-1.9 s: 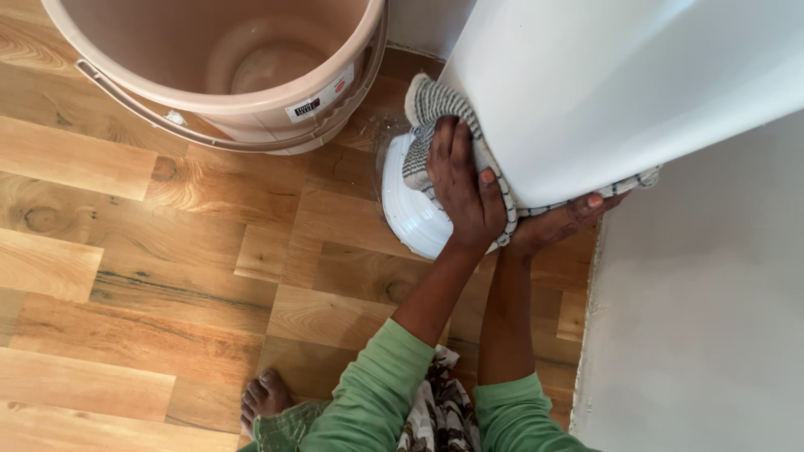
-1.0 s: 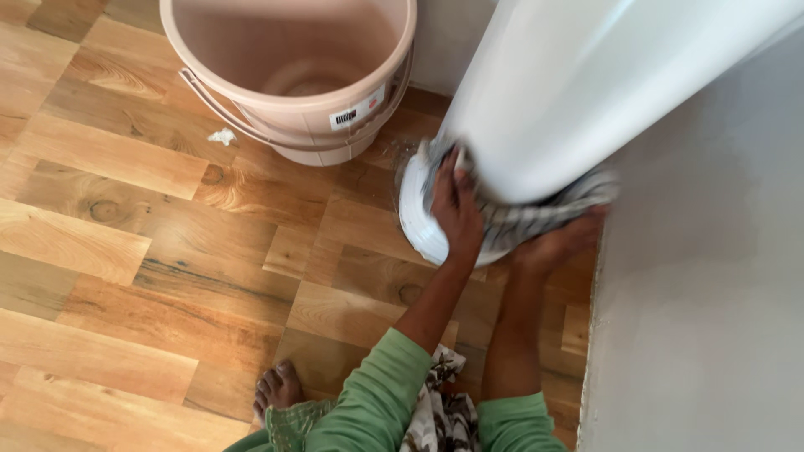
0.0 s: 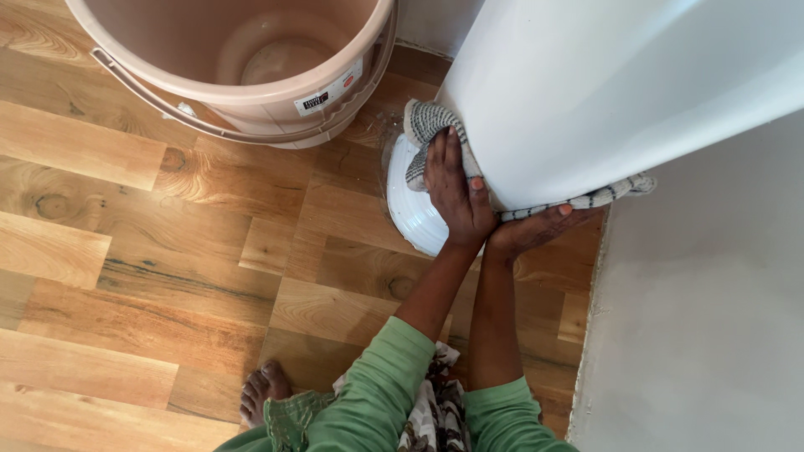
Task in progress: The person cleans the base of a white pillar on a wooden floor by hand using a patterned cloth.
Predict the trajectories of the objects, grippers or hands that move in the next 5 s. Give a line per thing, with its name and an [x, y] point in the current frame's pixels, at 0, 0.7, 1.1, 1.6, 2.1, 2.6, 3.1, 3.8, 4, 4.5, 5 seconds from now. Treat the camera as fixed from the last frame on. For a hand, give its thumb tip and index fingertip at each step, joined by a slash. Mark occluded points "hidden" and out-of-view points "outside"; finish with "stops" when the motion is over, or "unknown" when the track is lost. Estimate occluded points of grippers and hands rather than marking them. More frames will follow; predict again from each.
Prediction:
striped white and dark cloth: [470, 161] [433, 148] [424, 151] [421, 151] [418, 153] [418, 154] [436, 166] [501, 134] [504, 139] stops
left hand: [476, 176]/[452, 131] [461, 190]/[438, 152] [458, 196]/[435, 160] [456, 194]/[432, 159] [454, 195]/[431, 161] [454, 195]/[432, 160] [466, 192]/[449, 160] [557, 184]/[551, 138] [557, 184]/[552, 142] [559, 190]/[546, 152] [556, 191]/[546, 153]
right hand: [568, 215]/[611, 202] [556, 219]/[578, 204] [553, 221]/[575, 208] [549, 224]/[570, 211] [548, 221]/[568, 209] [545, 216]/[562, 202] [554, 204]/[569, 191] [588, 176]/[667, 168] [586, 177]/[658, 167] [581, 176]/[644, 165] [573, 174]/[630, 163]

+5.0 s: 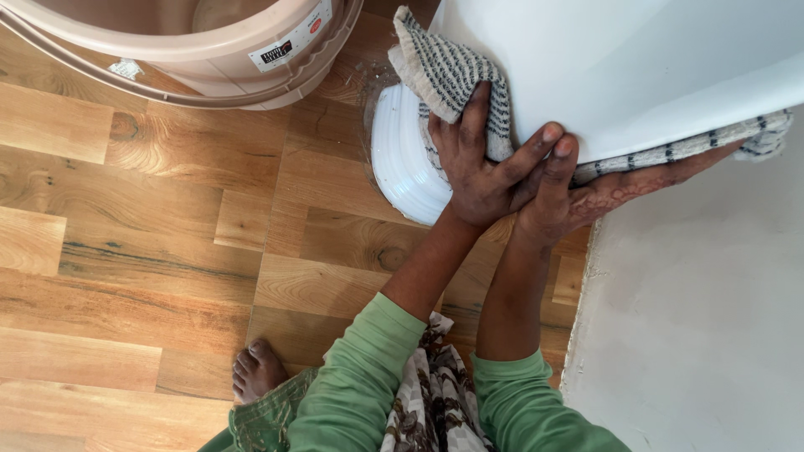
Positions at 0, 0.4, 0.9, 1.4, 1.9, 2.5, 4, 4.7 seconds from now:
striped white and dark cloth: [499, 116] [495, 117] [486, 114] [476, 116] [468, 113] [465, 118] [448, 208] [538, 127]
left hand: [562, 172]/[553, 129] [551, 170]/[546, 128] [544, 168]/[529, 122] [535, 169]/[505, 118] [526, 169]/[491, 117] [522, 168]/[487, 118] [397, 167]/[381, 151] [465, 38]/outside
right hand: [581, 148]/[645, 131] [572, 144]/[630, 127] [567, 147]/[611, 127] [556, 151]/[627, 135] [553, 159]/[648, 147] [552, 163]/[657, 156] [526, 164]/[532, 153] [614, 141]/[702, 135]

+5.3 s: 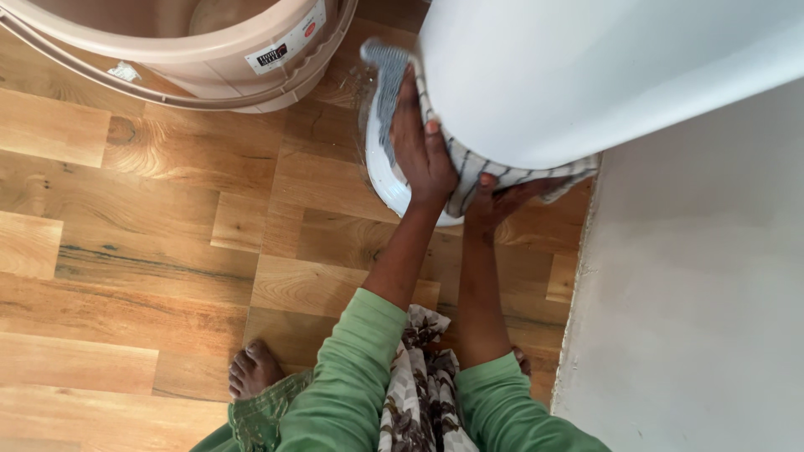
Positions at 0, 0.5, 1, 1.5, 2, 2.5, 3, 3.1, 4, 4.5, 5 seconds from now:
striped white and dark cloth: [471, 167] [442, 195] [532, 116] [501, 135] [446, 186] [540, 128] [460, 189] [446, 193] [493, 177] [461, 193] [438, 210]
left hand: [425, 125]/[410, 73] [403, 172]/[385, 153] [496, 135]/[477, 75] [513, 154]/[477, 78] [418, 169]/[394, 145] [500, 57]/[482, 16] [411, 147]/[404, 107] [404, 153]/[397, 120] [431, 151]/[410, 131] [419, 150]/[403, 108] [406, 183]/[384, 158]
right hand: [501, 179]/[569, 172] [459, 194]/[501, 188] [578, 156]/[653, 146] [498, 140]/[547, 159] [483, 179]/[501, 180] [620, 139]/[687, 108] [509, 188]/[543, 185] [495, 193]/[527, 190] [565, 212]/[604, 184] [512, 201]/[548, 185] [481, 207]/[508, 198]

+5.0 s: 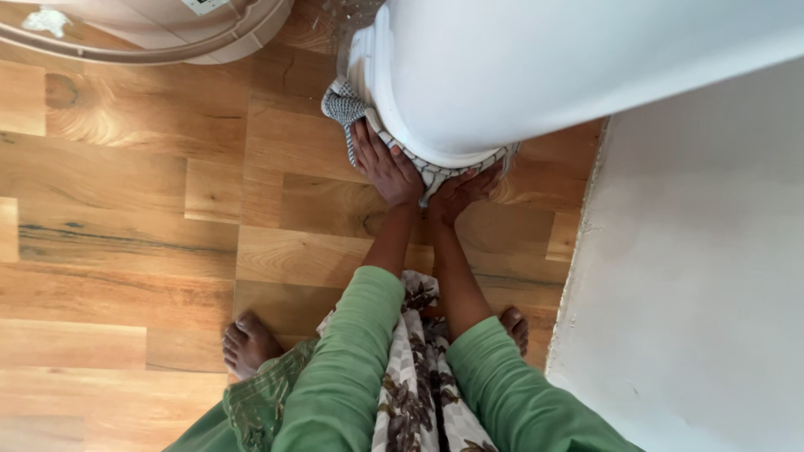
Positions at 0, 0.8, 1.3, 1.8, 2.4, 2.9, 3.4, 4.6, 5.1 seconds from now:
striped white and dark cloth: [430, 173] [492, 143] [451, 151] [440, 154] [523, 72] [436, 119] [419, 118] [577, 162] [494, 171]
left hand: [393, 147]/[368, 118] [433, 73]/[415, 15] [410, 114]/[393, 77] [410, 149]/[384, 135] [538, 83]/[500, 10] [437, 126]/[402, 80] [430, 126]/[395, 92] [596, 136]/outside [441, 128]/[424, 75]
right hand: [477, 167]/[506, 156] [600, 148]/[651, 124] [517, 157]/[556, 139] [498, 143]/[514, 129] [655, 101]/[734, 71] [540, 167]/[604, 133] [525, 152]/[558, 128] [712, 115]/[764, 91] [580, 185]/[604, 153]

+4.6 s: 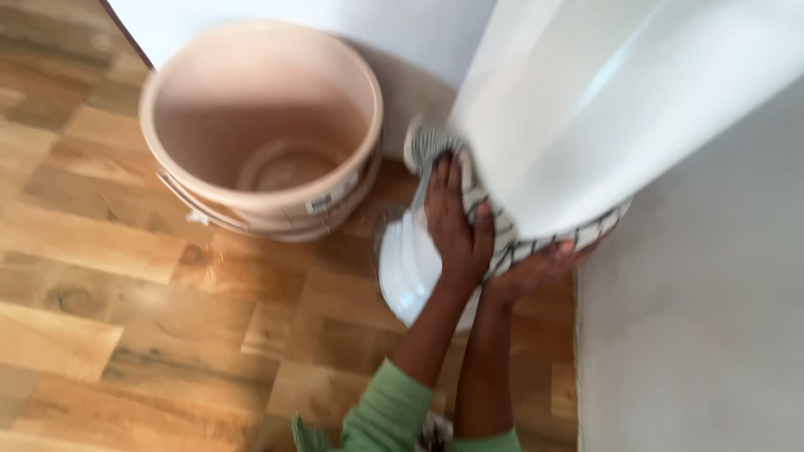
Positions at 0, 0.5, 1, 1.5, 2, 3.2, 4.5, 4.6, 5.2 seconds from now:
striped white and dark cloth: [505, 241] [476, 275] [465, 286] [459, 284] [536, 189] [501, 254] [459, 273] [461, 275] [463, 284]
left hand: [484, 198]/[457, 155] [439, 239]/[430, 216] [435, 253]/[424, 231] [428, 249]/[421, 234] [530, 183]/[512, 138] [464, 224]/[458, 192] [441, 248]/[425, 227] [442, 249]/[426, 228] [434, 263]/[422, 247]
right hand: [578, 228]/[611, 224] [535, 287]/[553, 276] [514, 284]/[524, 274] [529, 270]/[540, 257] [589, 242]/[622, 223] [537, 252]/[566, 227] [496, 276]/[526, 279] [497, 276]/[525, 278] [506, 283]/[522, 283]

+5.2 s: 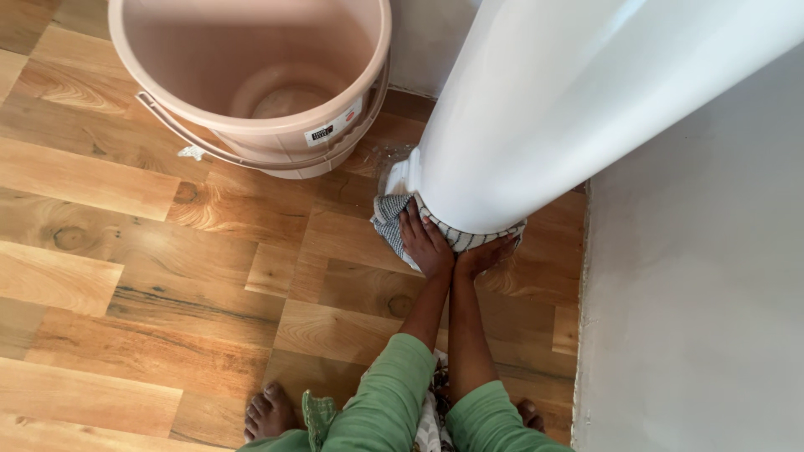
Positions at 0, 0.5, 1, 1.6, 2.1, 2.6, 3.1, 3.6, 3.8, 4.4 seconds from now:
striped white and dark cloth: [456, 239] [451, 237] [461, 238] [455, 230] [459, 233] [488, 205] [480, 194] [461, 220] [455, 228] [502, 202]
left hand: [425, 219]/[411, 201] [420, 215]/[405, 195] [433, 211]/[414, 191] [469, 229]/[432, 221] [467, 233]/[433, 222] [463, 180]/[440, 146] [449, 144]/[437, 108] [426, 188]/[417, 164] [426, 206]/[409, 189] [446, 178]/[438, 164]
right hand: [501, 236]/[518, 235] [499, 234]/[515, 234] [506, 217]/[532, 215] [523, 192]/[535, 195] [512, 217]/[523, 216] [556, 199]/[596, 178] [546, 193]/[590, 183] [514, 219]/[534, 213] [506, 225]/[520, 221] [543, 206]/[568, 195]

